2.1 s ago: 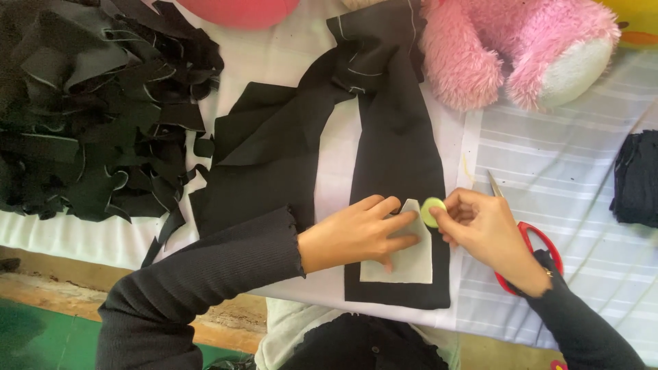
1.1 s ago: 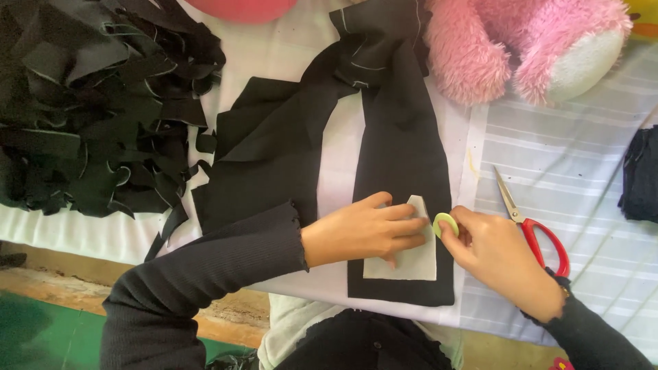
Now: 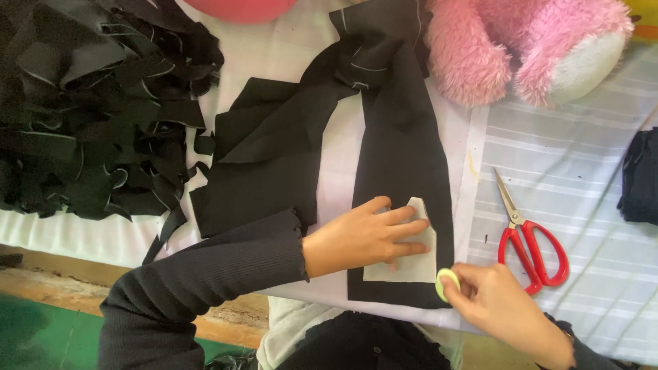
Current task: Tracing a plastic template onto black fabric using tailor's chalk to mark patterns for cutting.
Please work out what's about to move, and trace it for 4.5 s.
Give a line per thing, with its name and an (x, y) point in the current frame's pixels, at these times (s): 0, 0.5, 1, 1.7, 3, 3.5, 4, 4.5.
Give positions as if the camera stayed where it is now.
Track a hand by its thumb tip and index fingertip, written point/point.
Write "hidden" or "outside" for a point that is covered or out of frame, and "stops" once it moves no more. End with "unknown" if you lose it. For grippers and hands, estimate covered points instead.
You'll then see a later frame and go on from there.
round yellow-green tailor's chalk: (447, 285) (438, 206) (415, 192) (424, 192) (413, 197) (409, 212) (410, 204) (403, 197)
left hand: (394, 265)/(427, 245) (396, 265)/(426, 244) (391, 268)/(422, 248) (397, 266)/(424, 245) (376, 236)/(401, 250) (391, 248)/(404, 249) (382, 237)/(390, 227) (367, 236)/(371, 250)
right hand: (441, 279)/(462, 302) (439, 210)/(437, 207) (417, 197)/(417, 193) (429, 198)/(423, 192) (442, 194)/(422, 205) (428, 206)/(411, 215) (417, 217)/(409, 198) (400, 193)/(428, 216)

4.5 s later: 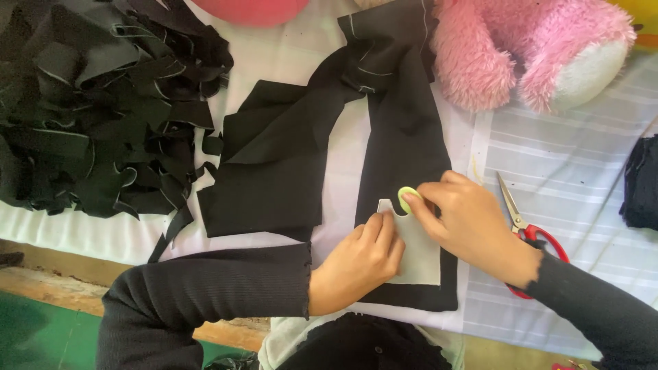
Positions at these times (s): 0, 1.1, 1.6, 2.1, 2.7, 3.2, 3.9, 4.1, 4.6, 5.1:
round yellow-green tailor's chalk: (409, 199) (399, 207) (405, 198) (384, 192) (379, 195) (409, 205) (410, 209) (408, 212) (385, 199) (382, 201)
left hand: (373, 238)/(377, 252) (381, 233)/(381, 244) (376, 239)/(377, 251) (376, 233)/(378, 249) (381, 233)/(380, 243) (382, 232)/(389, 235) (385, 237)/(390, 230) (386, 245)/(388, 229) (362, 255)/(402, 229) (369, 261)/(399, 233)
right hand: (406, 195)/(434, 219) (399, 214)/(423, 222) (407, 206)/(426, 205) (385, 195)/(403, 198) (381, 200)/(395, 197) (421, 203)/(432, 209) (444, 192)/(433, 209) (429, 215)/(427, 219) (426, 193)/(391, 194) (392, 205)/(397, 214)

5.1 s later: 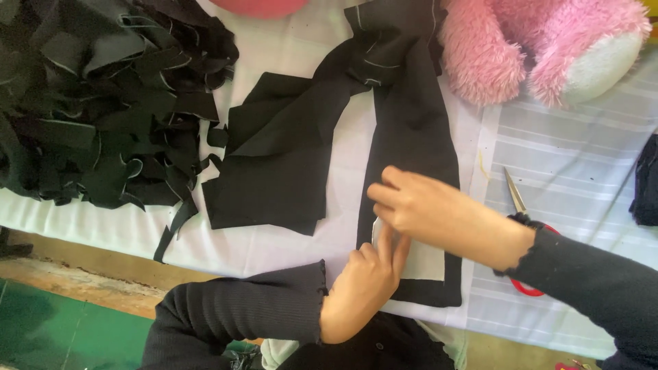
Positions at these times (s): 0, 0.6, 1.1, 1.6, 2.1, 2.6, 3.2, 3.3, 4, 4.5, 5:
round yellow-green tailor's chalk: (388, 196) (384, 199) (387, 197) (389, 196) (391, 202) (390, 201) (379, 237) (377, 243) (364, 286) (456, 225) (425, 279)
left hand: (374, 256)/(404, 228) (367, 252)/(409, 225) (369, 253)/(386, 239) (367, 255)/(409, 227) (363, 257)/(409, 244) (398, 264)/(405, 249) (413, 263)/(416, 235) (413, 265)/(416, 239) (399, 273)/(411, 268) (393, 238)/(397, 260) (378, 238)/(388, 266)
right hand: (398, 200)/(402, 209) (418, 180)/(387, 188) (394, 208)/(403, 229) (406, 192)/(385, 202) (403, 208)/(397, 206) (413, 203)/(419, 212) (395, 209)/(400, 225) (392, 216)/(393, 223) (390, 261)/(378, 275) (453, 240)/(461, 231) (430, 286)/(434, 280)

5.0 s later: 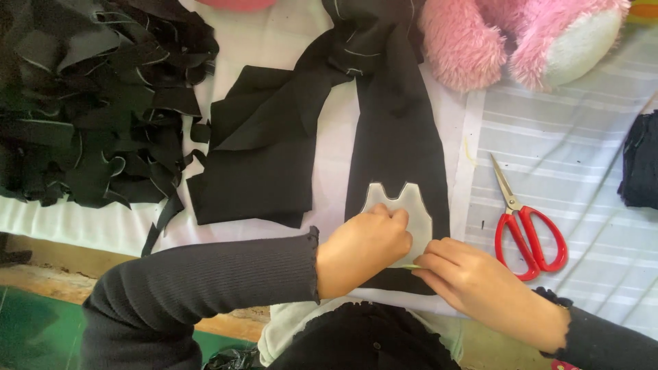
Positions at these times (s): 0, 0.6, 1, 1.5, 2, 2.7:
round yellow-green tailor's chalk: (410, 266) (406, 270) (404, 272) (441, 235) (518, 142) (518, 142)
white vest-shaped plastic template: (398, 227) (398, 227) (398, 227) (398, 227) (392, 226) (441, 171)
left hand: (366, 229)/(376, 256) (379, 230)/(378, 252) (368, 232)/(379, 255) (363, 235)/(382, 250) (388, 263)/(391, 269) (377, 266)/(379, 287)
right hand: (417, 274)/(421, 269) (377, 281)/(364, 275) (414, 278)/(420, 277) (449, 247)/(443, 238) (413, 268)/(405, 225) (507, 202)/(478, 182)

